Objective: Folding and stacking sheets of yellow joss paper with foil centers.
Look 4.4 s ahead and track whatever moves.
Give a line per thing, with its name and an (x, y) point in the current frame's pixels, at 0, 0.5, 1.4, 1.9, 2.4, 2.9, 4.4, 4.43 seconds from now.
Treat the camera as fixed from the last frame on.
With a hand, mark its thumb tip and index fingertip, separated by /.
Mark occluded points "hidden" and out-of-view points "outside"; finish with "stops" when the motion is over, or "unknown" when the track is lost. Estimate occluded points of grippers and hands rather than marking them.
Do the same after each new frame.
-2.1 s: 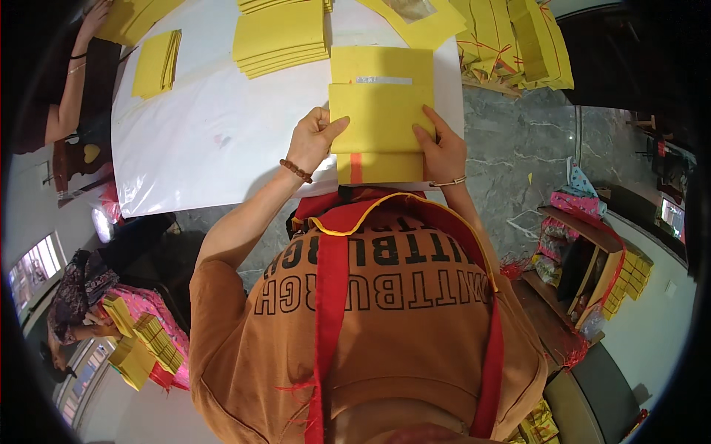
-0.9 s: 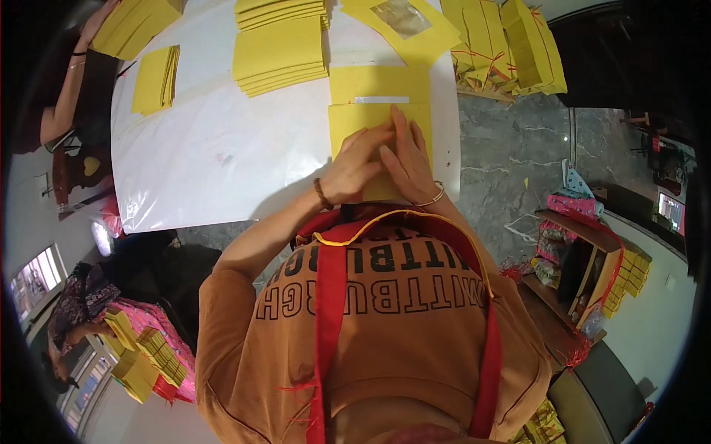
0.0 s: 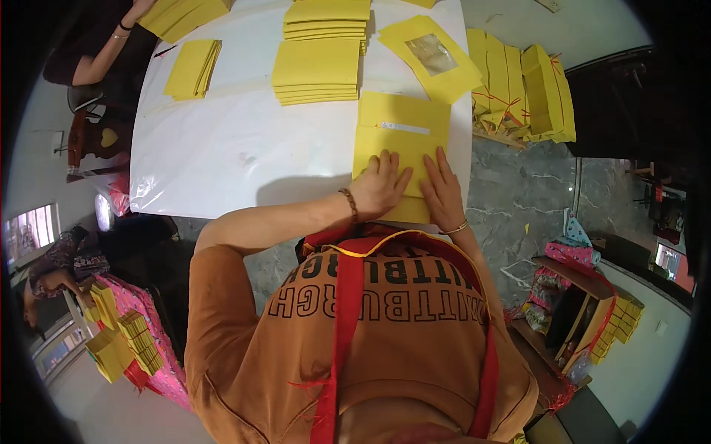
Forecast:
yellow joss paper sheet with foil center: (398, 159) (328, 52) (321, 59) stops
yellow joss paper sheet with foil center: (404, 113) (404, 113) (404, 113) (399, 156) (402, 154) (402, 153) (402, 166) (402, 164)
left hand: (393, 189)/(409, 162) (309, 71)/(326, 50) (310, 90)/(325, 55) (368, 212)/(377, 197) (364, 184)/(365, 187) (364, 182)/(364, 186) (361, 178)/(357, 179) (361, 172)/(355, 175)
right hand: (424, 183)/(428, 156) (469, 176)/(466, 153) (422, 189)/(427, 171) (425, 185)/(424, 171) (457, 172)/(428, 168) (456, 174)/(435, 159) (431, 197)/(432, 182) (430, 192)/(431, 176)

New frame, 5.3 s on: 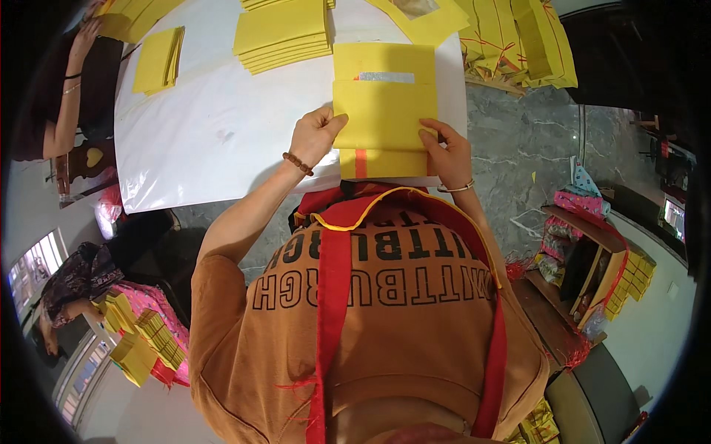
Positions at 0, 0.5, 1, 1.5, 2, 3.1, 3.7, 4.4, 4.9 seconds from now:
yellow joss paper sheet with foil center: (384, 115) (386, 115) (386, 113) (388, 115) (386, 117) (288, 21) (288, 25) (288, 21) (280, 26)
yellow joss paper sheet with foil center: (384, 62) (384, 62) (384, 62) (384, 62) (384, 62) (384, 62) (384, 62) (384, 62) (385, 107)
left hand: (343, 116)/(332, 135) (342, 113)/(354, 91) (355, 134)/(380, 124) (384, 153)/(395, 113) (384, 153)/(397, 120) (280, 48)/(294, 26) (290, 48)/(298, 30) (284, 53)/(296, 21) (356, 166)/(364, 147)
right hand: (422, 134)/(423, 122) (422, 132)/(423, 120) (370, 179)/(368, 148) (370, 182)/(373, 145) (412, 172)/(419, 142) (423, 139)/(420, 127) (422, 141)/(418, 128) (418, 147)/(418, 130) (418, 140)/(415, 127)

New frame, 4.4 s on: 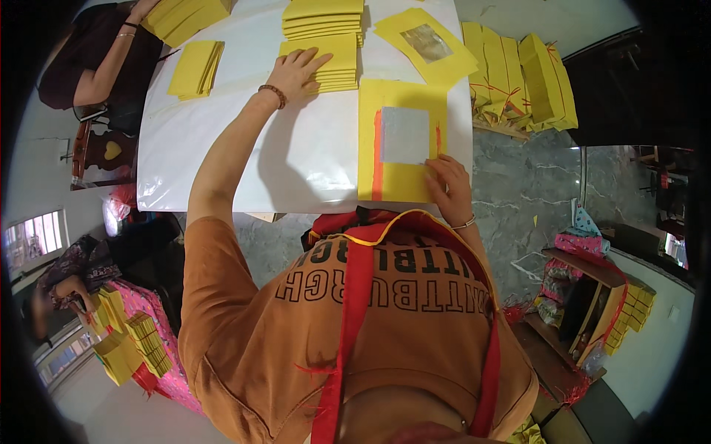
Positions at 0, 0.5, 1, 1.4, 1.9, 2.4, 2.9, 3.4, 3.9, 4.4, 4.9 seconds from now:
yellow joss paper sheet with foil center: (403, 138) (401, 138) (402, 139) (402, 136) (404, 134) (398, 166) (399, 154) stops
left hand: (314, 82)/(329, 55) (372, 191)/(381, 174) (373, 168)/(370, 169) (371, 164)/(369, 170) (368, 178)/(375, 154) (354, 194)/(370, 184) (358, 161)/(356, 165) (360, 152)/(353, 158) (404, 185)/(419, 158) (396, 186)/(408, 164) (389, 177)/(398, 145)
right hand: (429, 179)/(429, 163) (429, 172)/(427, 160) (457, 166)/(435, 159) (458, 161)/(439, 156) (434, 170)/(434, 160) (434, 204)/(431, 190) (427, 167)/(432, 152) (425, 163)/(434, 148) (425, 163)/(434, 149) (389, 177)/(400, 140) (379, 179)/(388, 144)

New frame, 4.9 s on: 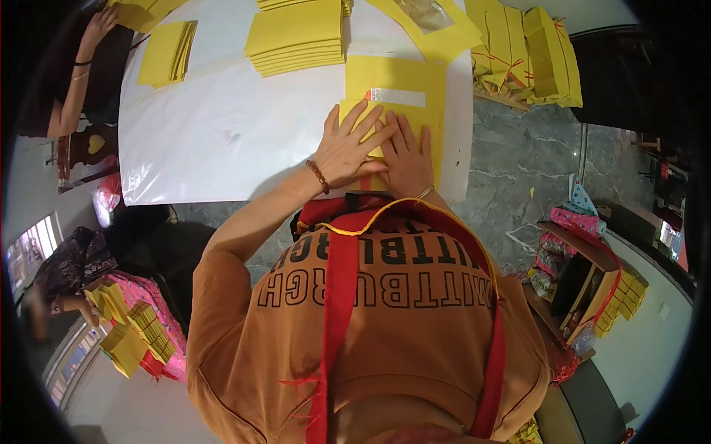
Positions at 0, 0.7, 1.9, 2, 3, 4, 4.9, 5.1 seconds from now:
yellow joss paper sheet with foil center: (391, 135) (389, 135) (307, 22) (309, 22) (288, 28) stops
yellow joss paper sheet with foil center: (397, 80) (397, 80) (397, 80) (397, 80) (395, 120) (410, 117) stops
left hand: (380, 160)/(390, 126) (381, 163)/(398, 138) (297, 42)/(305, 23) (298, 42)/(306, 23) (334, 129)/(333, 116) (377, 166)/(377, 156) (369, 145)/(371, 149) (371, 146)/(373, 151)
right hand: (370, 162)/(379, 124) (431, 160)/(430, 132) (442, 148)/(436, 134) (442, 148)/(436, 134) (418, 154)/(419, 138) (458, 125)/(432, 126) (456, 122)/(437, 112) (456, 123)/(437, 112)

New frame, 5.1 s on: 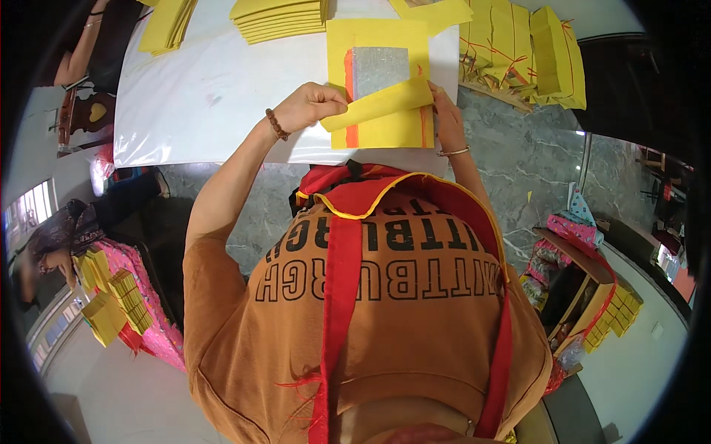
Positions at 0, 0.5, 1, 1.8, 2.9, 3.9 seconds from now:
yellow joss paper sheet with foil center: (379, 75) (382, 76) (386, 103) (382, 92) (382, 83) (377, 90)
left hand: (343, 108)/(346, 115) (341, 118)/(350, 109) (333, 126)/(356, 109) (344, 100)/(340, 112) (386, 121)/(397, 93) (380, 122)/(391, 93)
right hand: (438, 92)/(420, 83) (416, 113)/(416, 94) (422, 125)/(419, 113) (417, 105)/(423, 89) (376, 114)/(381, 82) (413, 104)/(416, 78)

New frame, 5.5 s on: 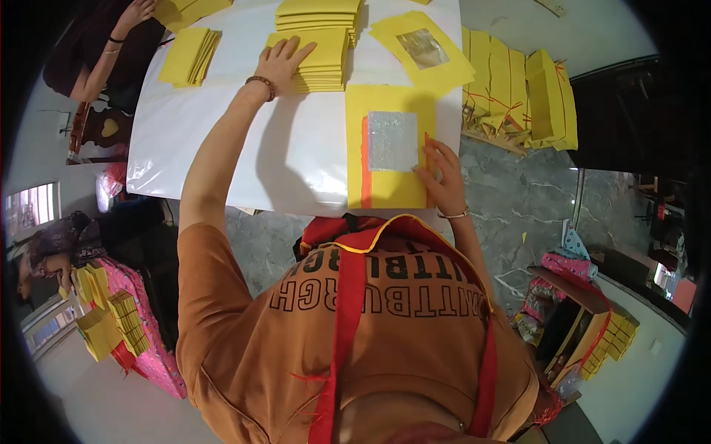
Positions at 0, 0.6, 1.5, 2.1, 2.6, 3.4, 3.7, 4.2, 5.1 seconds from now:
yellow joss paper sheet with foil center: (390, 143) (390, 143) (391, 139) (392, 139) (392, 140) (392, 165) (393, 158) stops
left hand: (290, 73)/(314, 44) (365, 206)/(376, 187) (356, 172)/(358, 175) (357, 174)/(358, 177) (361, 179)/(361, 176) (350, 197)/(356, 186) (353, 171)/(351, 175) (353, 168)/(345, 166) (395, 178)/(399, 146)
right hand: (419, 170)/(425, 148) (418, 169)/(420, 152) (440, 153)/(426, 151) (445, 151)/(428, 153) (420, 178)/(425, 158) (424, 196)/(425, 187) (424, 169)/(428, 156) (418, 167)/(425, 155) (377, 177)/(383, 140)

